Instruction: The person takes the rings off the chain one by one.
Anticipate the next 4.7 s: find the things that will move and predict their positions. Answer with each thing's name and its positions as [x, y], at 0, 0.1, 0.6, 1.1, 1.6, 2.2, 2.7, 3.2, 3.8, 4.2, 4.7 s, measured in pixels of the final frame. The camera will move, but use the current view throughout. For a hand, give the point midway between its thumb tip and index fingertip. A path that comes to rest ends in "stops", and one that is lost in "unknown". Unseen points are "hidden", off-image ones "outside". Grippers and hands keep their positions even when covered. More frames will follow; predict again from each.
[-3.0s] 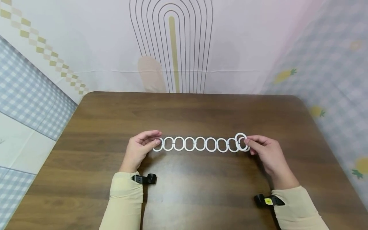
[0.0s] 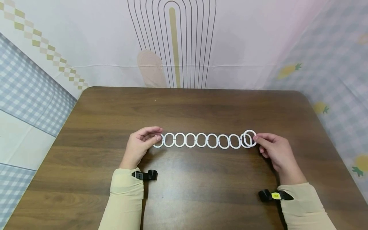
white plastic C-shaped ring: [250, 138] [251, 138] [252, 138] [254, 138] [255, 138] [257, 138] [259, 139] stops
right hand: [254, 137] [254, 137] [256, 137] [258, 136] [258, 136] [262, 136] [263, 137] [263, 138] [262, 139] [263, 139] [265, 138]

